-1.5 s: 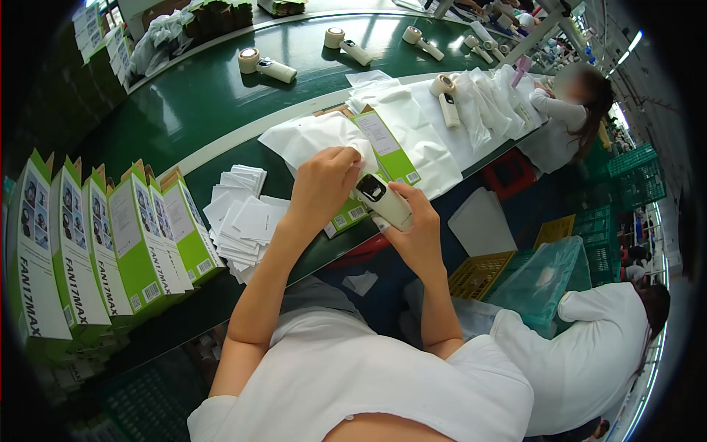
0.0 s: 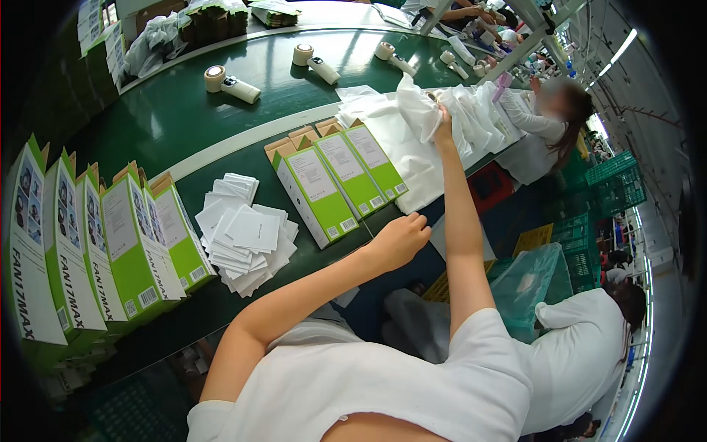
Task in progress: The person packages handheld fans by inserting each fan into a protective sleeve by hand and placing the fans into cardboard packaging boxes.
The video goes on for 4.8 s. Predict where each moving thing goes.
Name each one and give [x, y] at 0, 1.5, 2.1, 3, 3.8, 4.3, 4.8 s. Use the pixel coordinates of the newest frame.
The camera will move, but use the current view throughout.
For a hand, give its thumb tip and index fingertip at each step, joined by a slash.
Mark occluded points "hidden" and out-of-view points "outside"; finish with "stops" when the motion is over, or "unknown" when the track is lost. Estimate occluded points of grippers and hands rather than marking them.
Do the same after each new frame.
cream handheld fan: [231, 85] [209, 67] [404, 18] [388, 184] [370, 169] [373, 161] [365, 161]
white protective sleeve: hidden hidden [266, 52] [308, 133] [332, 121] [343, 114] [334, 127]
left hand: [418, 237]/[421, 231] [437, 206]/[439, 197] [255, 41]/[257, 36] [348, 157]/[345, 159] [364, 171]/[361, 167] [338, 149]/[335, 144] [334, 174]/[329, 170]
right hand: [426, 109]/[425, 104] [223, 89]/[230, 87] [442, 68]/[418, 50] [400, 229]/[406, 201] [399, 193]/[387, 178] [384, 198]/[398, 174] [405, 193]/[384, 178]

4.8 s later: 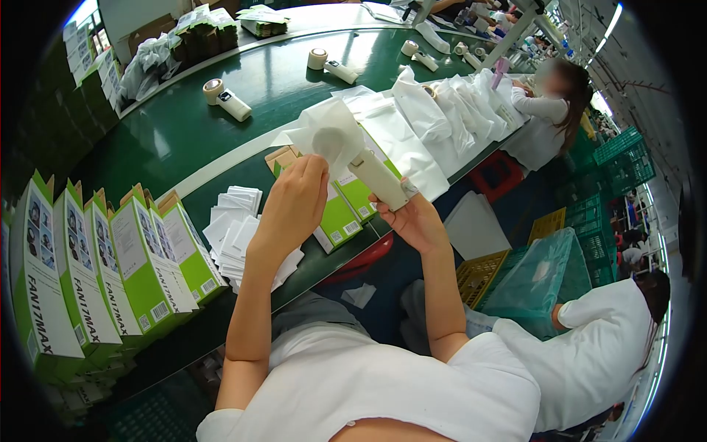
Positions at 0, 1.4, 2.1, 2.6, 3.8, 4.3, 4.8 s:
cream handheld fan: [360, 164] [397, 119] hidden hidden hidden hidden hidden
white protective sleeve: [325, 133] [393, 117] [409, 103] stops
cream handheld fan: [226, 99] [226, 99] [226, 99] [166, 118] [220, 175] stops
cream handheld fan: [331, 66] [331, 66] [331, 66] [331, 66] [286, 64] [415, 20] [399, 77]
white protective sleeve: hidden hidden hidden hidden hidden [378, 106] [316, 135]
left hand: [329, 180]/[323, 176] [410, 219]/[420, 210] [428, 200]/[429, 187] [405, 203]/[414, 194] [421, 188]/[420, 181] [329, 97]/[332, 95] [330, 122]/[330, 117]
right hand: [404, 192]/[382, 178] [412, 136]/[403, 123] [353, 99]/[340, 87] [186, 139]/[196, 120] [300, 84]/[309, 83] [423, 53]/[413, 46] [411, 117]/[396, 107]

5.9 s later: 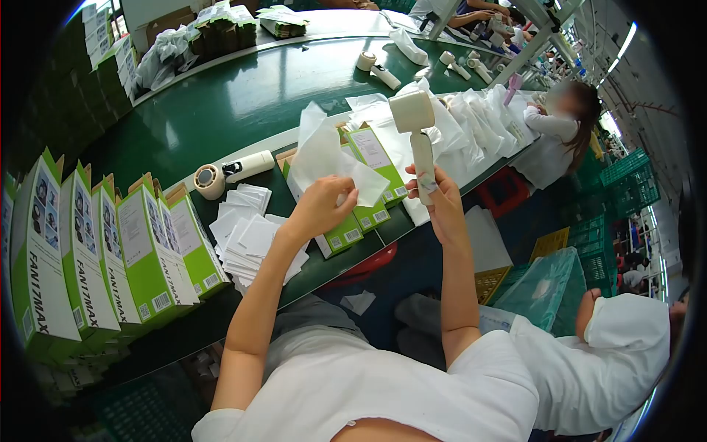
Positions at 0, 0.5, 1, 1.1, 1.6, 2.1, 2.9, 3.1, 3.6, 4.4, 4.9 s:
cream handheld fan: [419, 144] [409, 170] [375, 203] [375, 207] [380, 199] [347, 190] [459, 160] [479, 166] hidden hidden hidden
white protective sleeve: [329, 157] [329, 167] [319, 165] [318, 164] [350, 168] [345, 173] [466, 155] [484, 162] [472, 139] [484, 127] [484, 127]
left hand: [357, 196]/[352, 193] [357, 203]/[353, 200] [335, 183]/[333, 185] [333, 179]/[331, 180] [364, 209]/[363, 203] [390, 226]/[395, 219] [399, 231]/[406, 220] [390, 222]/[396, 215] [383, 227]/[388, 221] [431, 228]/[435, 215] [426, 218]/[425, 213]
right hand: [422, 178]/[414, 166] [411, 201]/[403, 191] [381, 242]/[386, 221] [383, 245]/[390, 223] [396, 216]/[398, 199] [370, 204]/[376, 180] [465, 170]/[467, 154] [477, 173]/[484, 159] [472, 158]/[478, 147] [442, 114]/[443, 114] [443, 120]/[450, 117]

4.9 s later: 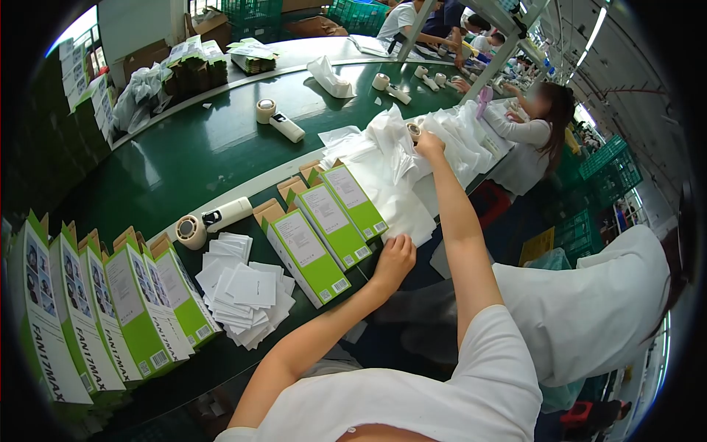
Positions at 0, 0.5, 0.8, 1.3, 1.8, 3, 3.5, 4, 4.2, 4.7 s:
cream handheld fan: [416, 137] [416, 141] [430, 143] [460, 197] [433, 266] [414, 221] hidden hidden hidden hidden
white protective sleeve: hidden [404, 213] [404, 214] [404, 209] [407, 204] [411, 217] [470, 151] [442, 144] stops
cream handheld fan: [278, 120] [278, 120] [278, 120] [278, 120] [278, 120] [278, 120] [278, 120] [278, 120] [278, 120] [199, 146]
left hand: [406, 249]/[406, 245] [410, 250]/[408, 251] [411, 250]/[410, 249] [412, 240]/[407, 242] [421, 238]/[419, 239] [448, 280]/[455, 271] [399, 259]/[403, 241] [398, 256]/[399, 240] [395, 258]/[398, 241] [405, 258]/[408, 244]
right hand: [416, 146]/[423, 141] [416, 154]/[423, 149] [424, 146]/[426, 147] [469, 229]/[468, 214] [440, 292]/[438, 278] [433, 237]/[424, 226] [480, 153]/[479, 148] [456, 131]/[455, 126] [355, 102]/[351, 96] [213, 162]/[226, 147]

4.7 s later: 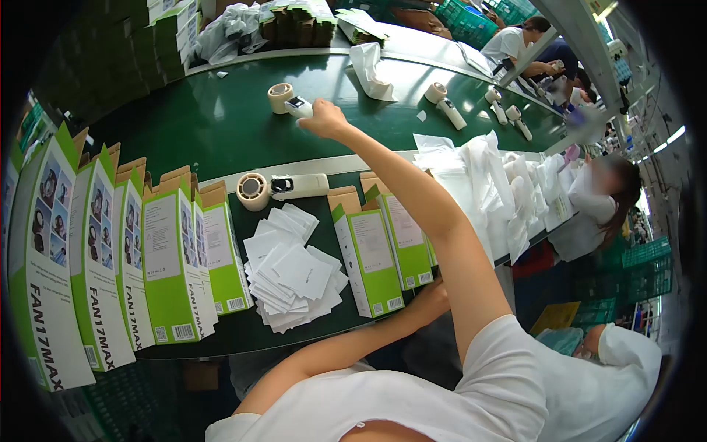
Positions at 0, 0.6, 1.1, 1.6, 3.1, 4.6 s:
cream handheld fan: [295, 105] [528, 236] [492, 306] [486, 307] [487, 282] [492, 190]
white protective sleeve: hidden [470, 234] [471, 236] [474, 234] [487, 252] [489, 183]
left hand: [463, 296]/[469, 283] [468, 275]/[467, 274] [465, 274]/[465, 275] [468, 274]/[464, 273] [495, 289]/[497, 286] [458, 288]/[468, 271]
right hand: [298, 124]/[317, 113] [514, 268]/[522, 259] [475, 330]/[485, 323] [470, 329]/[482, 322] [479, 309]/[507, 294] [502, 191]/[501, 190]

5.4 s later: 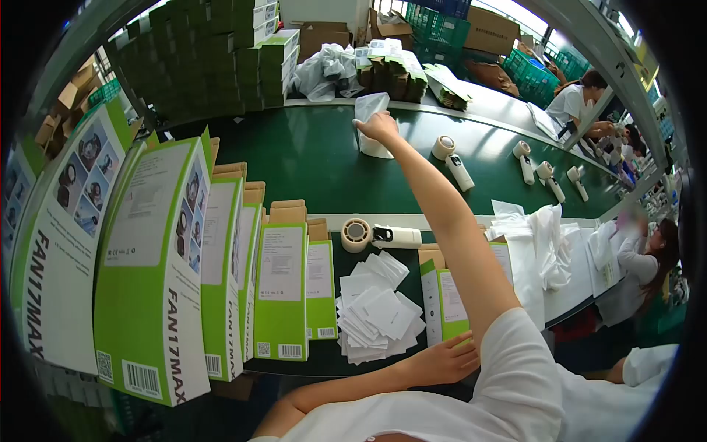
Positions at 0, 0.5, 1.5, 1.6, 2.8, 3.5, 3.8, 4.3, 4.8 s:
fan in white sleeve: [373, 126] [367, 117] [471, 312] [492, 309] [451, 360] [405, 425] [405, 413] hidden hidden
green and white fan box: [444, 301] [444, 301] [440, 255] [441, 246] [436, 351] [388, 413] [385, 401] [392, 357] [411, 381]
white instruction leaflet: [390, 315] [390, 315] [390, 315] [390, 315] [390, 315] [386, 314] [389, 313] [405, 364] hidden
left hand: [466, 364]/[476, 355] [442, 349]/[453, 338] [470, 321]/[432, 264] [476, 313]/[444, 255] [435, 392]/[435, 365] [390, 433]/[402, 416] [393, 426]/[402, 406] [397, 394]/[385, 365] [419, 410]/[434, 381]
right hand: [356, 121]/[377, 118] [360, 105]/[372, 97] [474, 324]/[468, 290] [496, 333]/[493, 298] [470, 371]/[469, 356] [398, 335]/[392, 317] [400, 337]/[392, 328] [437, 384]/[437, 375] [434, 419]/[420, 391]

